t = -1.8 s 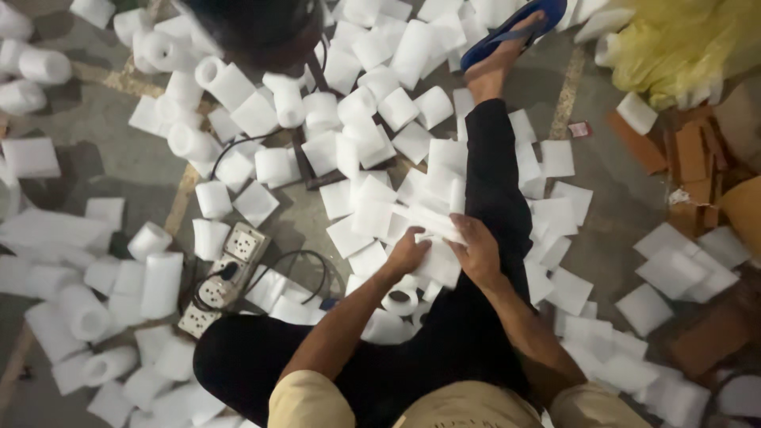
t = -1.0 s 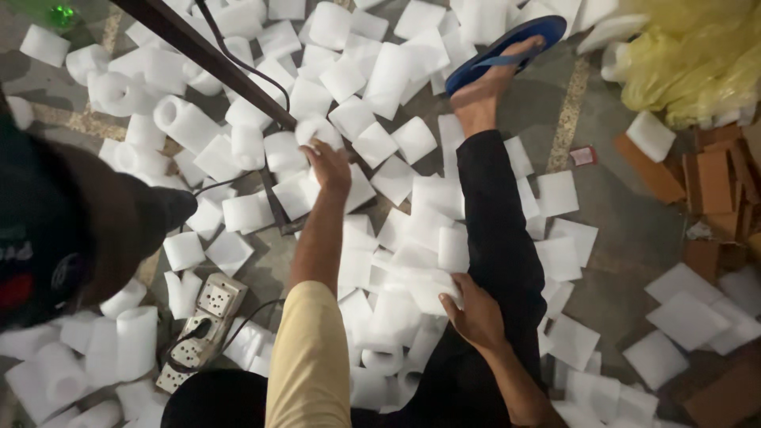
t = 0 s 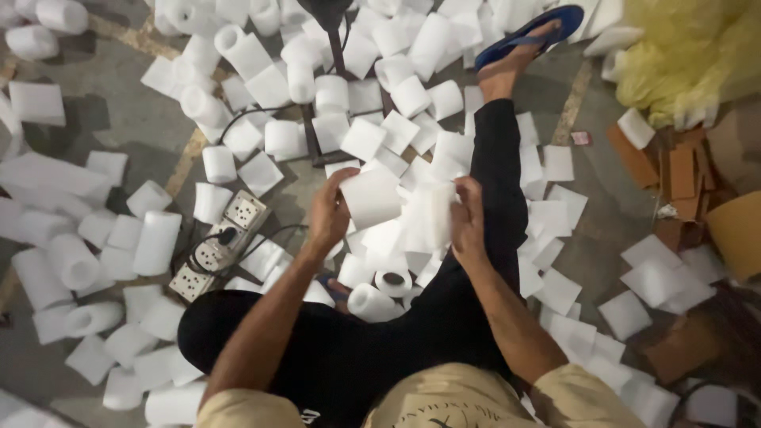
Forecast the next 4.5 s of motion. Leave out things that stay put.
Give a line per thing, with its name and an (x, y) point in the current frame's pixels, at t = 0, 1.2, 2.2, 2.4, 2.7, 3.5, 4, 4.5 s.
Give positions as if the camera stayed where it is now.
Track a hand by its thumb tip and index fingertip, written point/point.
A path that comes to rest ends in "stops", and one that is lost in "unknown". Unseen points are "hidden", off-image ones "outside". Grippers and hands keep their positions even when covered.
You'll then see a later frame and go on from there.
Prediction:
white foam tube: (371, 199) (357, 201) (309, 153) (292, 121) (268, 61) (344, 165) (323, 149) (283, 78)
white foam square: (430, 216) (403, 209) (377, 144) (372, 113) (365, 70) (401, 149) (383, 128) (360, 80)
left hand: (351, 198)/(356, 173) (360, 185)/(360, 157) (350, 164)/(314, 128) (338, 132)/(299, 99) (313, 70)/(274, 41) (380, 203)/(350, 146) (366, 167)/(313, 114) (312, 82)/(287, 59)
right hand: (453, 205)/(455, 183) (408, 185)/(415, 167) (384, 156)/(377, 130) (389, 117)/(370, 116) (380, 55)/(355, 64) (411, 153)/(399, 126) (394, 142)/(392, 107) (384, 68)/(359, 71)

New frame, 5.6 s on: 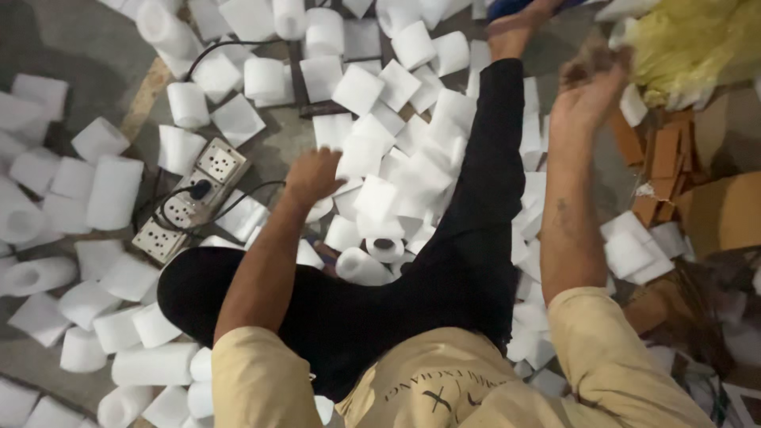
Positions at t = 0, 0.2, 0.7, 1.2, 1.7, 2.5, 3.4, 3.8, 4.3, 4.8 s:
white foam tube: (319, 207) (336, 193) (369, 165) (450, 120) (362, 99) outside (389, 98) (356, 79) outside (324, 18)
white foam square: hidden hidden (445, 159) (437, 131) (406, 97) outside (422, 90) (403, 85) outside (389, 30)
left hand: (346, 180)/(341, 154) (332, 221)/(345, 191) (348, 176)/(343, 138) (406, 164)/(356, 69) (376, 124)/(341, 79) outside (379, 121)/(335, 47) (375, 113)/(328, 51) outside (365, 60)/(314, 7)
right hand: (580, 58)/(568, 52) (446, 156)/(458, 125) (429, 181)/(449, 137) (446, 130)/(432, 94) (414, 107)/(410, 61) outside (413, 132)/(425, 52) (412, 109)/(404, 69) outside (392, 71)/(384, 48)

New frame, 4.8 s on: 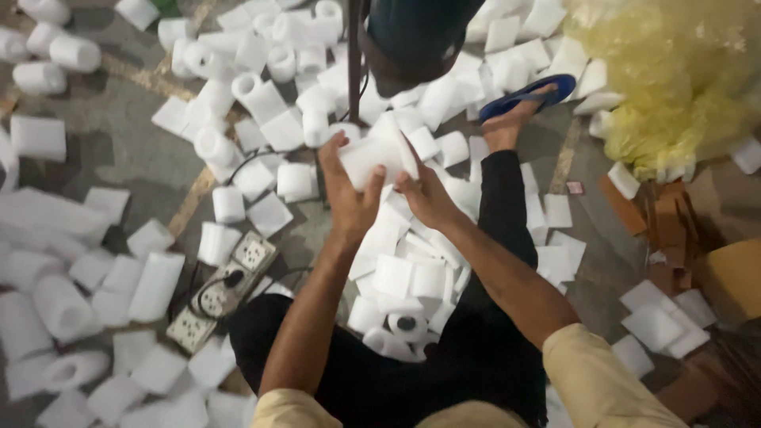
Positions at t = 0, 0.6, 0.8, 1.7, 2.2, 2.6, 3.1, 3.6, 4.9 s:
white foam tube: (297, 181) (297, 181) (286, 169) (338, 206) (378, 228) (376, 208) (360, 187) (314, 117) (359, 193)
white foam square: hidden hidden hidden (414, 247) (437, 227) (403, 205) (394, 180) (371, 119) (390, 181)
left hand: (382, 168)/(342, 135) (316, 205)/(302, 191) (304, 193)/(286, 166) (350, 191)/(322, 196) (357, 214)/(359, 194) (378, 220)/(350, 181) (374, 203)/(337, 168) (330, 118)/(293, 97) (374, 222)/(333, 172)
right hand: (402, 174)/(394, 156) (549, 123)/(537, 119) (445, 220)/(446, 205) (427, 255)/(423, 239) (444, 241)/(455, 223) (412, 228)/(408, 186) (410, 193)/(393, 171) (391, 102)/(366, 95) (402, 198)/(390, 170)

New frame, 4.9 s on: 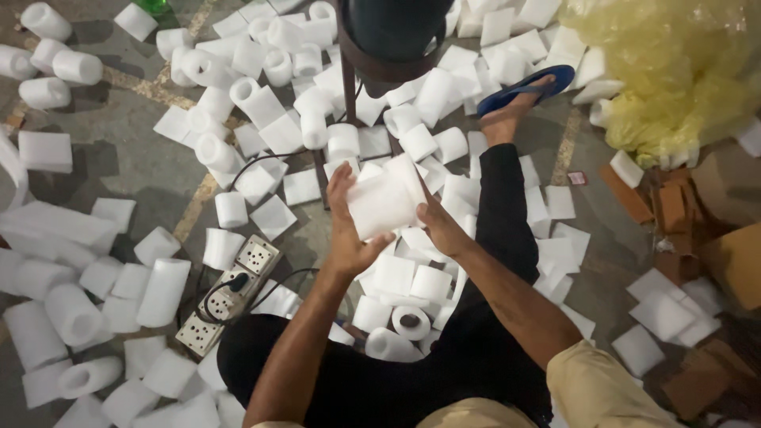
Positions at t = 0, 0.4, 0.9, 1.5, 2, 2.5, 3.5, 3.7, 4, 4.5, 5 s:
white foam tube: (379, 202) (359, 163) (349, 124) (426, 291) hidden hidden hidden hidden hidden hidden hidden
white foam square: (408, 187) (395, 146) (381, 116) (440, 266) hidden hidden hidden hidden hidden hidden hidden
white foam tube: (430, 283) (430, 283) (430, 283) (430, 283) (430, 283) (430, 283) (422, 323) (411, 269) (396, 228) (373, 211) (343, 156)
white foam square: hidden hidden hidden hidden hidden (420, 224) (432, 229) (453, 237) (428, 226) (406, 201) (389, 150)
left hand: (393, 229)/(352, 181) (365, 172)/(337, 143) (357, 127)/(324, 104) (400, 244)/(393, 218) (394, 256)/(382, 229) (376, 267)/(366, 242) (430, 353)/(428, 317) (416, 290)/(416, 253) (390, 245)/(381, 206) (382, 221)/(349, 186) (344, 156)/(314, 131)
right hand: (420, 204)/(406, 175) (421, 147)/(394, 141) (402, 116)/(382, 110) (443, 248)/(455, 255) (516, 217)/(513, 212) (424, 272)/(410, 246) (442, 236)/(443, 218) (473, 234)/(478, 204) (440, 215)/(439, 196) (409, 215)/(405, 180) (407, 146)/(386, 152)

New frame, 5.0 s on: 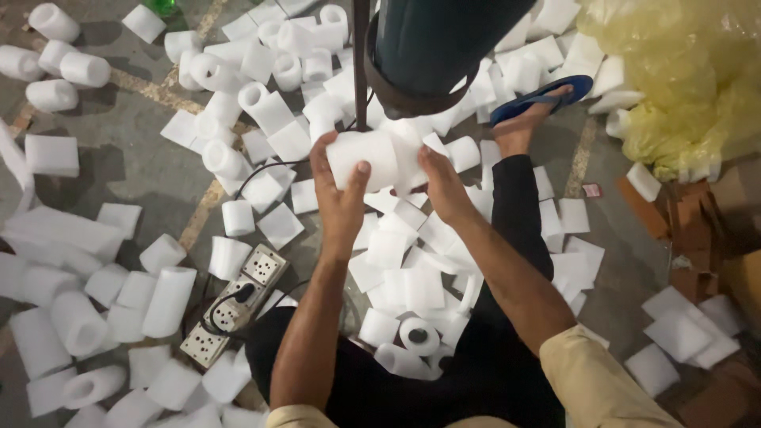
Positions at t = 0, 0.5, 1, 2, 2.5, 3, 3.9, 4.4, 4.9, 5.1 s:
white foam tube: (361, 160) (360, 144) (395, 208) (362, 141) (377, 168) hidden hidden hidden hidden hidden
white foam square: (407, 155) (401, 140) (430, 198) (404, 141) (400, 156) hidden hidden hidden hidden hidden
white foam tube: (417, 335) (417, 335) (417, 335) (417, 335) (417, 335) (417, 335) (440, 328) (407, 221) (431, 233) (404, 222)
white foam square: hidden hidden hidden hidden hidden hidden (480, 245) (452, 246) (467, 232) (457, 222)
left hand: (366, 162)/(334, 135) (371, 146)/(331, 122) (409, 248)/(369, 192) (358, 134)/(327, 103) (384, 174)/(349, 146) (395, 249)/(379, 221) (441, 352)/(452, 319) (390, 230)/(385, 186) (444, 270)/(397, 198) (412, 235)/(377, 191)
right hand: (426, 150)/(404, 157) (409, 144)/(392, 140) (446, 218)/(427, 178) (427, 124)/(397, 126) (411, 167)/(403, 144) (487, 241)/(484, 237) (483, 255)/(492, 244) (457, 288)/(456, 220) (473, 254)/(461, 208) (465, 244)/(459, 195)

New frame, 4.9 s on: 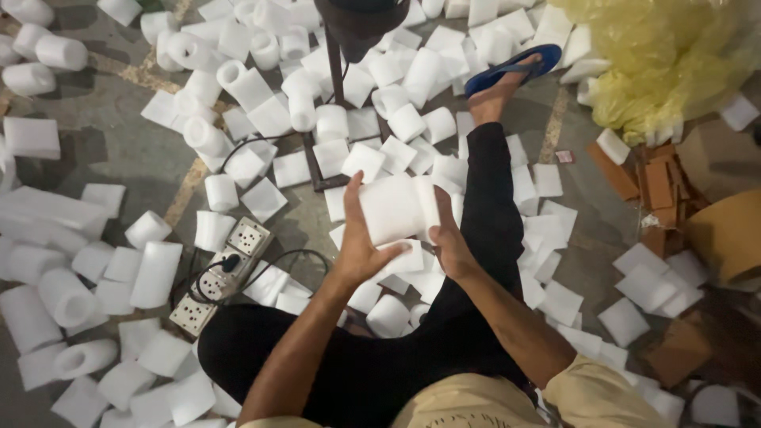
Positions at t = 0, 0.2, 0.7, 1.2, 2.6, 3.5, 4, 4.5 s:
white foam tube: (390, 209) (367, 200) (345, 187) (300, 129) (350, 182) (299, 110) (377, 202) hidden
white foam square: (427, 208) (418, 198) (381, 177) (364, 125) (379, 167) (347, 105) (405, 195) hidden
left hand: (405, 245)/(356, 176) (374, 213)/(340, 172) (359, 199)/(325, 166) (323, 129)/(292, 110) (365, 206)/(328, 169) (319, 114)/(282, 92) (375, 213)/(361, 183) (376, 313)/(357, 294)
right hand: (432, 228)/(423, 186) (424, 219)/(420, 173) (386, 200)/(382, 157) (386, 120)/(361, 122) (402, 175)/(377, 146) (365, 98)/(350, 96) (404, 203)/(403, 191) (421, 211)/(416, 195)

